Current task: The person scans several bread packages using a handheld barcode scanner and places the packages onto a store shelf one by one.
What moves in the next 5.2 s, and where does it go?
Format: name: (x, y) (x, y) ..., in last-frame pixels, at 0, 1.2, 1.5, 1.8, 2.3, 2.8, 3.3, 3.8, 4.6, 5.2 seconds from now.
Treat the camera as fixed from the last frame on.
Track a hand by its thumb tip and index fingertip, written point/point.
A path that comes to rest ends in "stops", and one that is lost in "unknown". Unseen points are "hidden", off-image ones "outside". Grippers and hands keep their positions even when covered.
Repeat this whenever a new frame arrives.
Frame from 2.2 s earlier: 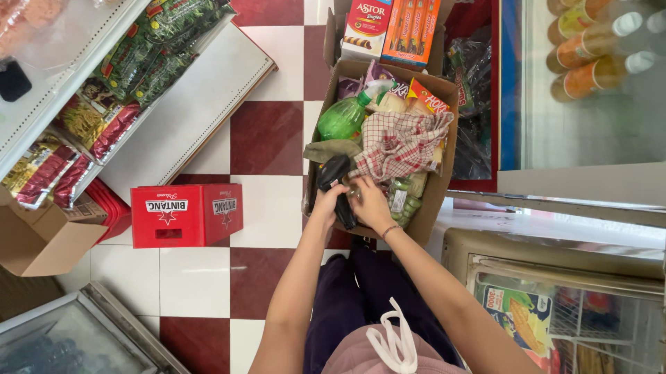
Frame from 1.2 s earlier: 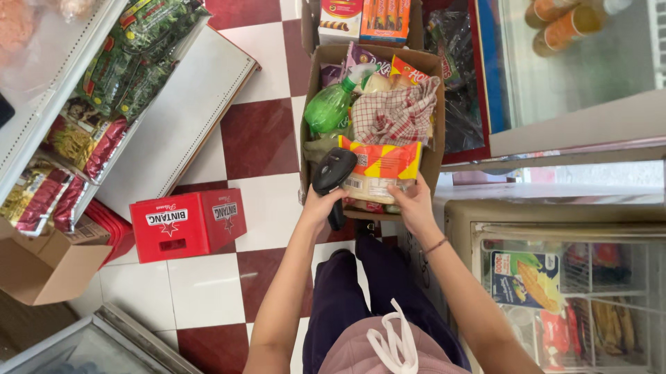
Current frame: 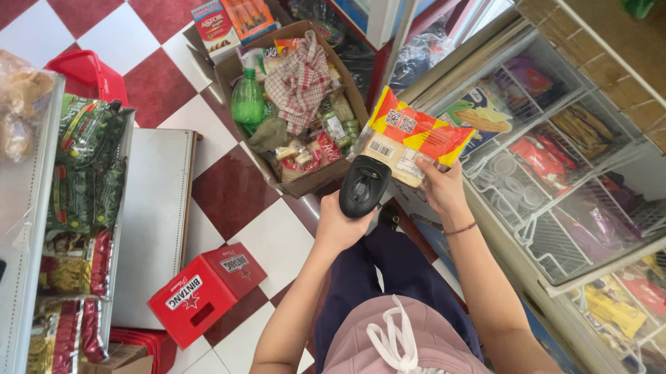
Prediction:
black handheld barcode scanner: (364, 187) (610, 272) outside outside hidden hidden hidden hidden hidden hidden
red and yellow Aoka bread package: (413, 138) outside outside outside hidden hidden hidden hidden hidden hidden
left hand: (375, 208)/(367, 197) (597, 315)/(636, 278) outside outside unknown
right hand: (420, 161)/(424, 142) outside outside outside unknown

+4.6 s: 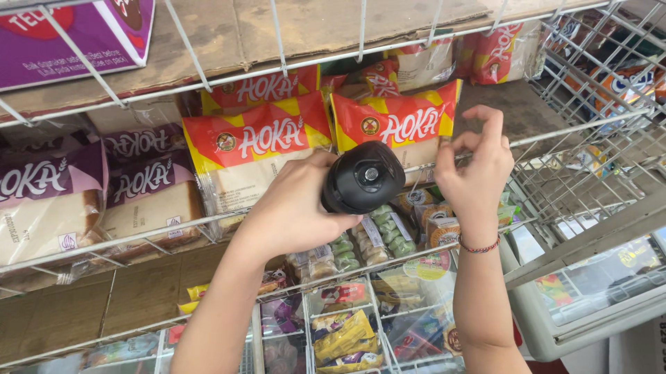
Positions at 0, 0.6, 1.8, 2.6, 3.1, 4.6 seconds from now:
black handheld barcode scanner: (364, 178) (361, 180) outside outside outside outside
red and yellow Aoka bread package: (399, 130) (389, 142) hidden hidden hidden hidden
left hand: (358, 221)/(349, 178) (353, 222)/(345, 180) outside outside outside outside
right hand: (453, 149)/(465, 122) (448, 153)/(432, 150) outside outside outside outside

